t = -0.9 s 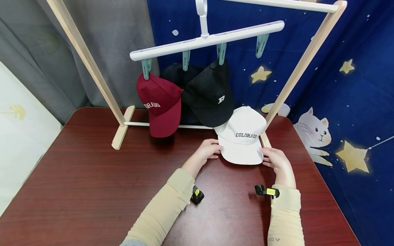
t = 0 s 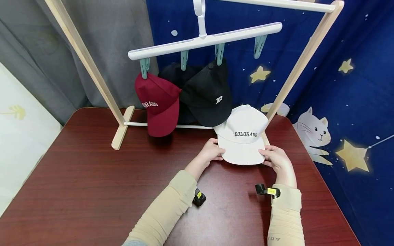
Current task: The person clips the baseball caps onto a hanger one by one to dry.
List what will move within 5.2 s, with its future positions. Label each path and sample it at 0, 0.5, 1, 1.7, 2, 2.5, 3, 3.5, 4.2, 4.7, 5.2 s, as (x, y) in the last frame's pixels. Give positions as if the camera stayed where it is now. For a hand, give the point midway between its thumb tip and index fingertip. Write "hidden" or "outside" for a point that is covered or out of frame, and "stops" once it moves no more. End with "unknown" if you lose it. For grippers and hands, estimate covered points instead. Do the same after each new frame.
white COLORADO baseball cap: (243, 135) (245, 134) (250, 135) (257, 135) (260, 135) (261, 133) (262, 132) (262, 129) (260, 126) (259, 124) (259, 120)
left hand: (220, 147) (223, 148) (228, 149) (233, 150) (235, 149) (236, 145) (236, 143) (235, 140) (233, 136) (231, 132) (230, 128)
right hand: (257, 148) (262, 147) (267, 147) (274, 148) (278, 148) (280, 145) (280, 144) (279, 141) (273, 138) (271, 136) (269, 133)

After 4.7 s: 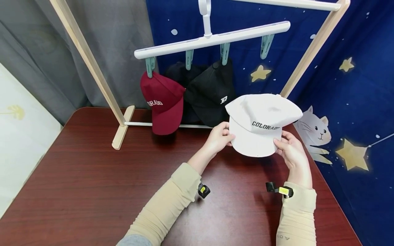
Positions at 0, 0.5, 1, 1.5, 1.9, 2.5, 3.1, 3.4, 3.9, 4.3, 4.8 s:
white COLORADO baseball cap: (260, 123) (260, 119) (261, 114) (260, 110) (260, 106) (260, 103) (260, 101) (260, 100) stops
left hand: (231, 132) (231, 128) (231, 123) (230, 119) (230, 115) (230, 110) (230, 108) stops
right hand: (271, 135) (269, 132) (270, 128) (268, 125) (267, 122) (266, 118) (268, 117) (270, 115) (282, 107) (298, 91) (292, 71)

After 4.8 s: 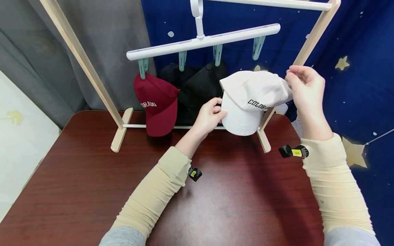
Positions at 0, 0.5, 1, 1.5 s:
right hand: (285, 70) (269, 59) (260, 48) (255, 40)

